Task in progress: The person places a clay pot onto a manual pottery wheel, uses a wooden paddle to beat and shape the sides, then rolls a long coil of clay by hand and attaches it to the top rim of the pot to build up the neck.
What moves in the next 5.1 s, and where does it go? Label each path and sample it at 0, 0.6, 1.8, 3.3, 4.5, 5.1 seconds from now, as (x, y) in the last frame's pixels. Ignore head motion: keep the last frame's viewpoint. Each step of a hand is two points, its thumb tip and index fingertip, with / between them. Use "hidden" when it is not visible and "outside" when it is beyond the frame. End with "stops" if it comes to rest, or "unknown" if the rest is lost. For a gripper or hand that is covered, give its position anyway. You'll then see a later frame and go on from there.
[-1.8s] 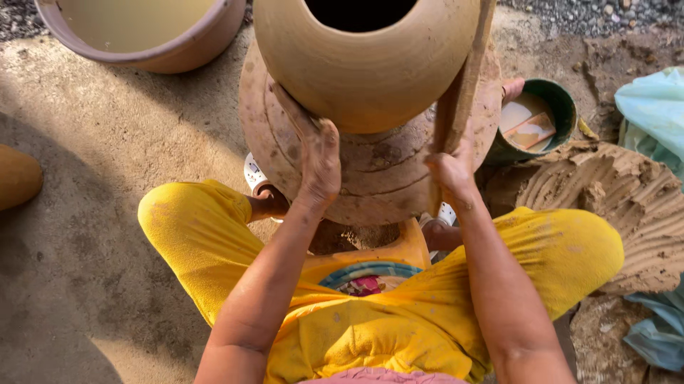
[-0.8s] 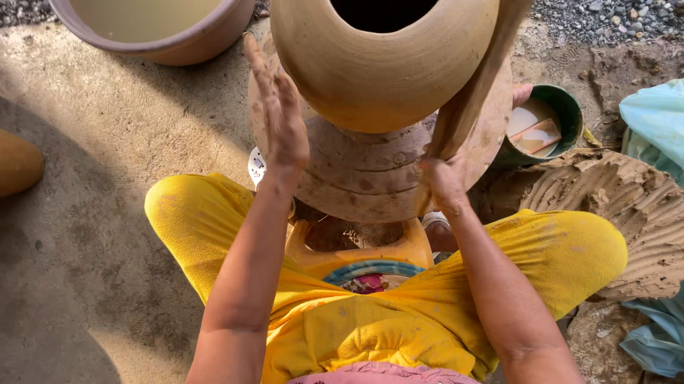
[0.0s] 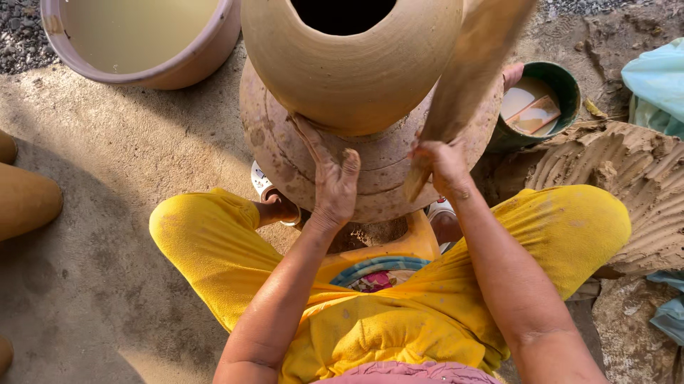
wooden paddle: (468, 75) (465, 75) (455, 75) (417, 118) (530, 342) (550, 332)
large clay pot: (351, 53) (352, 55) (351, 49) (345, 51) (501, 99) (501, 99)
round pottery wheel: (369, 123) (367, 120) (363, 115) (365, 116) (342, 101) (342, 101)
left hand: (354, 148)/(298, 115) (400, 195)/(351, 139) (287, 141)/(253, 99) (272, 143)/(236, 112) (501, 154)/(509, 126) (544, 170)/(569, 144)
right hand: (421, 144)/(426, 128) (417, 147)/(427, 130) (420, 145)/(427, 130) (396, 173)/(427, 142) (471, 335)/(504, 349) (632, 234)/(649, 232)

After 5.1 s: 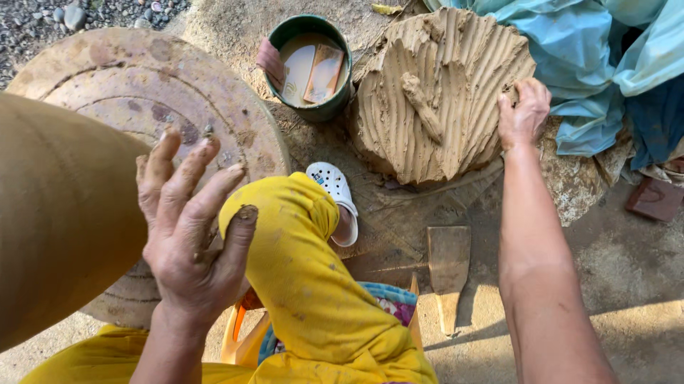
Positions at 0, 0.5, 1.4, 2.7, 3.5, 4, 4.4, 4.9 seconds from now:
handful lump of clay: hidden hidden (354, 207) (327, 216) (208, 329) (239, 331) (176, 371) outside
left hand: (251, 200)/(239, 167) (217, 205)/(192, 173) (338, 176)/(369, 156) (266, 174)/(356, 159) (136, 341)/(185, 283) outside/(122, 359) outside/(138, 364) outside
right hand: (503, 95)/(516, 82) (501, 105)/(506, 126) (505, 147)/(492, 154) (460, 122)/(472, 145) outside/(266, 372) (249, 341)/(236, 281) (184, 344)/(170, 334) outside/(103, 356)

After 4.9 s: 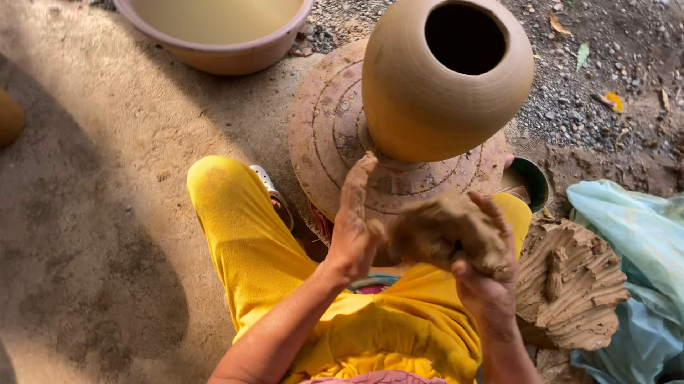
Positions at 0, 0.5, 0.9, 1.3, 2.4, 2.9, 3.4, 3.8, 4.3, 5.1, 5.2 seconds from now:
handful lump of clay: (447, 233) (432, 254) (455, 232) (454, 242) (444, 235) (448, 237) (429, 230) (433, 212) (458, 230) (453, 228) (451, 233)
left hand: (394, 217)/(396, 195) (433, 221)/(428, 192) (439, 258)/(431, 200) (442, 278)/(438, 191) (437, 251)/(413, 186) (433, 267)/(402, 165) (427, 226)/(414, 205) (420, 206)/(406, 200) (415, 228)/(400, 187) (444, 269)/(426, 187) (439, 257)/(429, 199)
right hand: (454, 272)/(475, 202) (429, 252)/(440, 236) (461, 234)/(478, 223) (456, 246)/(467, 231) (447, 235)/(459, 219) (452, 232)/(465, 215) (431, 242)/(445, 203) (413, 249)/(460, 205) (464, 239)/(487, 221) (461, 233)/(475, 219) (460, 236)/(475, 223)

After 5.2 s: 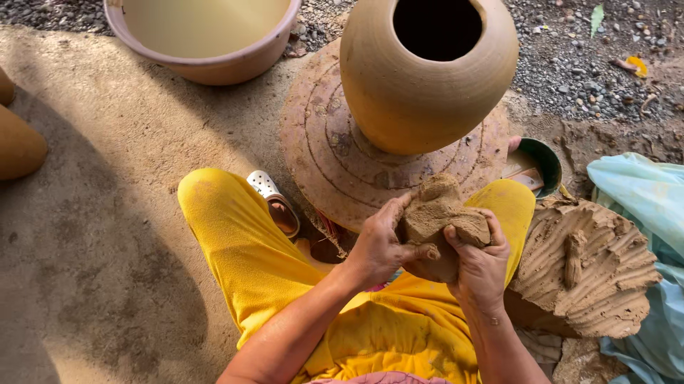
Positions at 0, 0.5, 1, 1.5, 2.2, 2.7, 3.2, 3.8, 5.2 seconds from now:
handful lump of clay: (441, 226) (438, 230) (396, 211) (418, 217) (419, 250) (419, 230) (426, 245) (422, 248) (417, 218)
left hand: (431, 251)/(416, 195) (435, 273)/(417, 182) (378, 193)/(376, 183) (395, 212)/(395, 193) (417, 232)/(412, 227) (405, 215)/(406, 212) (436, 266)/(424, 211) (399, 222)/(403, 182) (380, 220)/(381, 238)
right hand: (450, 228)/(464, 213) (436, 249)/(449, 224) (408, 260)/(475, 169) (424, 236)/(449, 205) (423, 259)/(430, 212) (403, 269)/(448, 202) (419, 267)/(447, 215) (437, 240)/(436, 230) (426, 259)/(428, 229)

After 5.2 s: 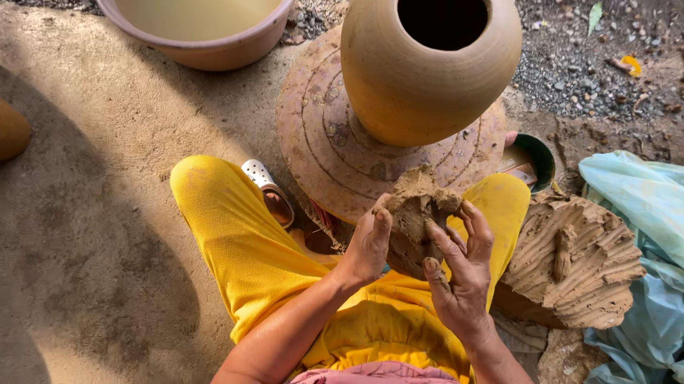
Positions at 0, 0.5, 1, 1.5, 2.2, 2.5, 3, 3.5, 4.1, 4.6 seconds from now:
handful lump of clay: (419, 215) (423, 215) (423, 215) (423, 214) (413, 222) (419, 217) (418, 220) (422, 222) (423, 234) (434, 223)
left hand: (382, 216)/(380, 235) (395, 240)/(406, 207) (396, 235)/(409, 211) (403, 244)/(409, 216) (405, 224)/(404, 212) (391, 233)/(402, 208) (404, 254)/(416, 214) (410, 264)/(419, 223) (390, 250)/(407, 228) (420, 262)/(386, 203)
right hand: (427, 257)/(429, 226) (410, 259)/(430, 226) (402, 267)/(420, 247) (402, 265)/(425, 235) (426, 276)/(435, 238) (416, 274)/(422, 228) (415, 265)/(425, 220) (427, 245)/(429, 228) (478, 253)/(502, 232) (425, 269)/(470, 200)

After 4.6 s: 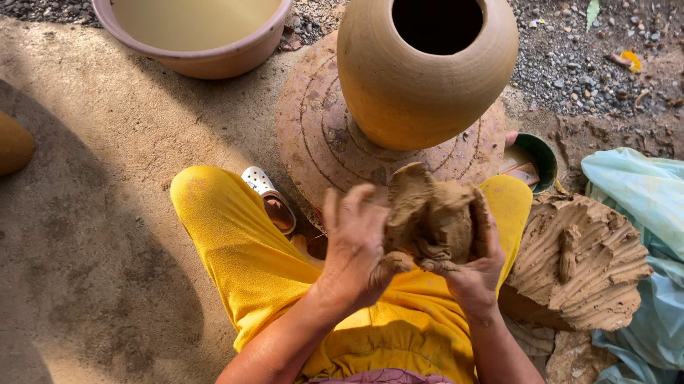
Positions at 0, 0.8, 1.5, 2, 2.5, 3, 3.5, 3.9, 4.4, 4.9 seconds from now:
handful lump of clay: (432, 219) (430, 219) (433, 231) (428, 242) (418, 242) (391, 214) (387, 206) (383, 210) (398, 216) (403, 222)
left hand: (418, 258)/(383, 199) (402, 241)/(365, 169) (420, 223)/(421, 214) (427, 250)/(415, 207) (396, 205)/(402, 203) (374, 200)/(367, 195) (384, 211)/(367, 202) (354, 187)/(358, 177) (368, 192)/(368, 180) (365, 204)/(368, 188)
right hand: (424, 265)/(468, 194) (449, 221)/(456, 212) (451, 224)/(458, 215) (430, 241)/(434, 226) (438, 224)/(471, 157) (410, 254)/(414, 225) (415, 243)/(423, 232) (520, 275)/(507, 274) (431, 271)/(478, 168) (419, 227)/(439, 196)

